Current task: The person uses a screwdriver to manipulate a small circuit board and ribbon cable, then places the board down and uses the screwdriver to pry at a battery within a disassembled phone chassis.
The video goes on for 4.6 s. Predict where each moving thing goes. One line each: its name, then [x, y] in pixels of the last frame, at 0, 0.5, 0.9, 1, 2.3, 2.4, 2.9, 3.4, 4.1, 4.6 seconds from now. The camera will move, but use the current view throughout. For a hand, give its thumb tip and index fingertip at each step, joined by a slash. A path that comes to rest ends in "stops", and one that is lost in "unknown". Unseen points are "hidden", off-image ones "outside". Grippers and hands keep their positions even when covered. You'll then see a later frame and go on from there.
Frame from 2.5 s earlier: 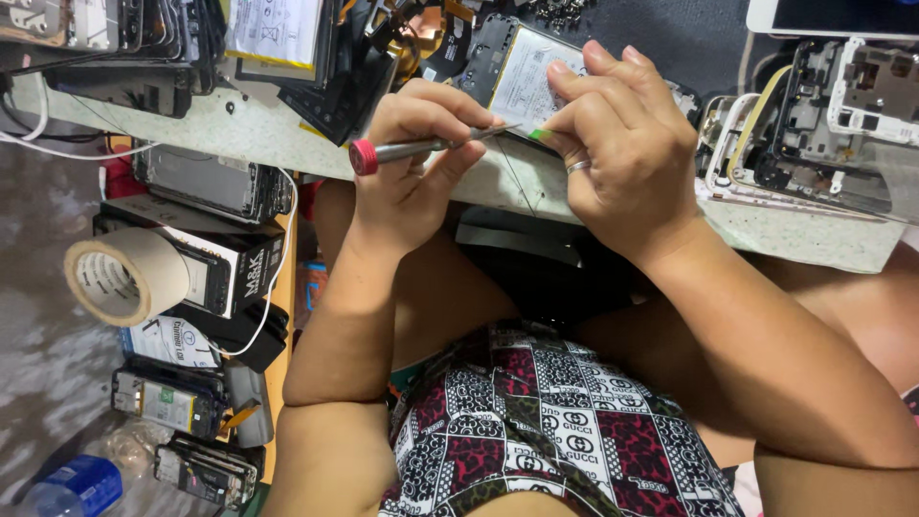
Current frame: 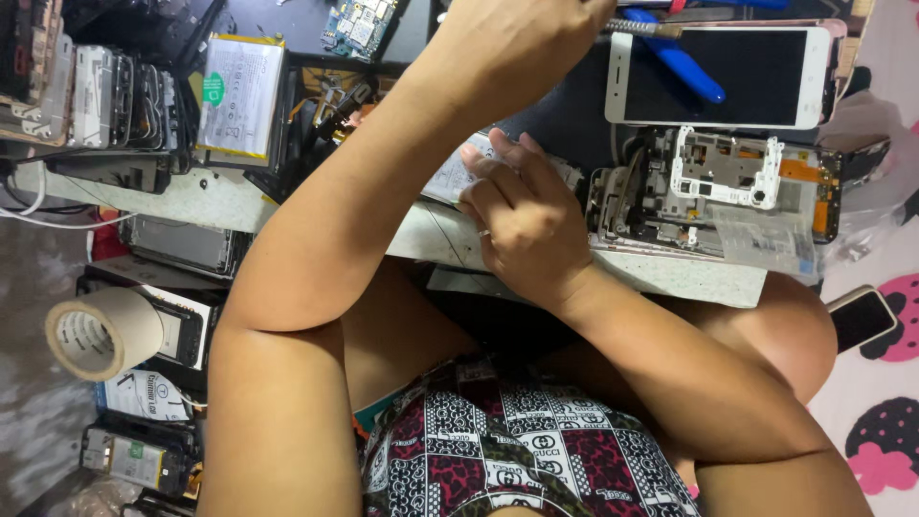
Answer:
metal-handled craft knife: hidden hidden hidden [496, 63] [369, 221] [369, 220] [389, 207] [405, 262] [398, 259] [384, 210]
right hand: [470, 201]/[466, 188] [464, 201]/[471, 193] [463, 197]/[472, 194] [464, 197]/[473, 194] [490, 190]/[484, 190] stops

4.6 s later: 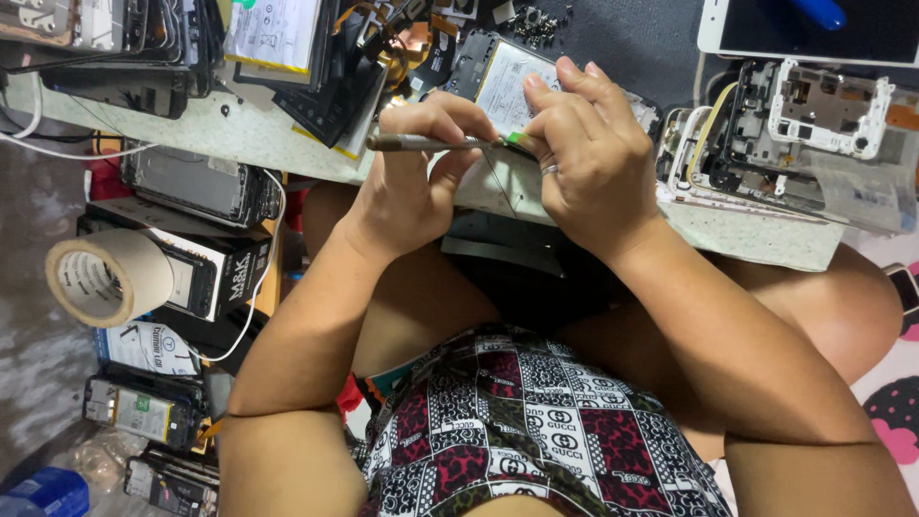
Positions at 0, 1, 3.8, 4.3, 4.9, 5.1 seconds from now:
metal-handled craft knife: [434, 142] [451, 201] hidden hidden hidden hidden
left hand: [476, 150]/[450, 131] [483, 197]/[468, 198] outside outside outside [415, 55]/[458, 61]

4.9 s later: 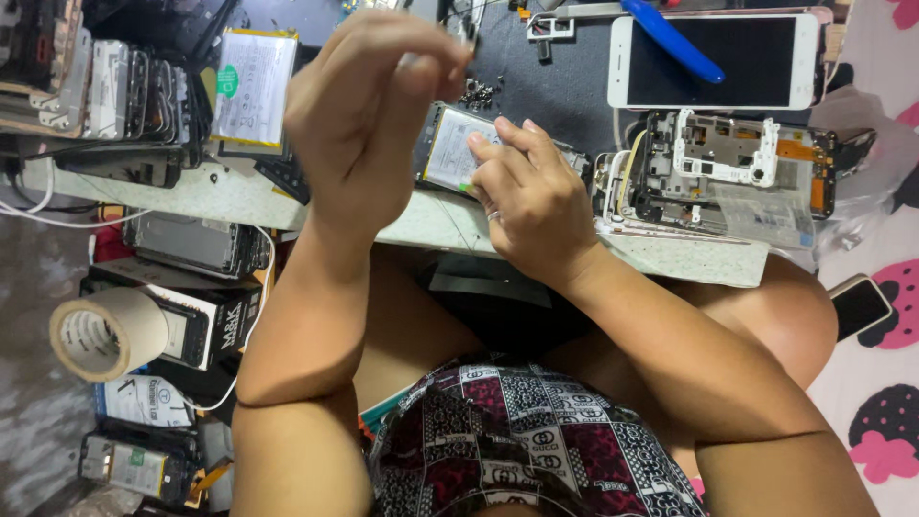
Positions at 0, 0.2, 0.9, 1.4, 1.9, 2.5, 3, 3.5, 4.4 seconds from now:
thin flat metal pry spudger: hidden hidden hidden [380, 155] [356, 231] [359, 170] [345, 170] [345, 171] [385, 183]
left hand: [417, 60]/[444, 63] [347, 146]/[390, 141] [368, 183]/[380, 177] [402, 187]/[379, 165] [391, 218]/[389, 192] [373, 176]/[393, 162] [414, 182]/[396, 164] [421, 184]/[403, 170] [434, 190]/[419, 182]

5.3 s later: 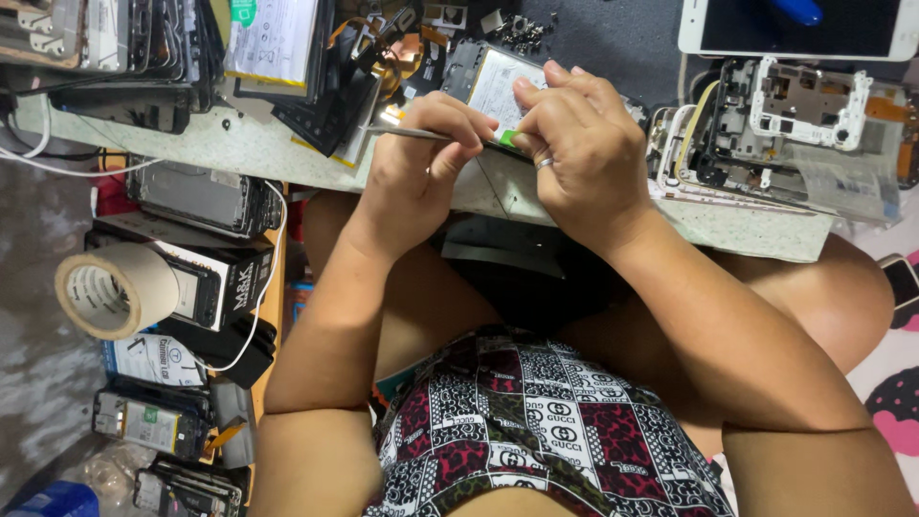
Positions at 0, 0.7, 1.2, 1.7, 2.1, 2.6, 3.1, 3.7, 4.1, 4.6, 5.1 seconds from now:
thin flat metal pry spudger: [428, 135] [473, 188] [461, 134] [476, 229] [471, 138] [476, 221] [464, 223] [471, 221] [474, 232] [458, 228] [472, 204]
left hand: [476, 143]/[472, 136] [488, 172]/[500, 165] [481, 144]/[483, 136] [495, 194]/[498, 183] [483, 154]/[486, 148] [488, 191]/[498, 179] [488, 192]/[491, 175] [492, 230]/[489, 208] [486, 241]/[479, 234] [480, 235]/[475, 221] [486, 217]/[484, 199]
right hand: [523, 128]/[530, 130] [516, 126]/[519, 118] [514, 115]/[519, 115] [515, 122]/[521, 118] [511, 122]/[524, 121] [514, 132]/[524, 123] [516, 139]/[522, 131] stops

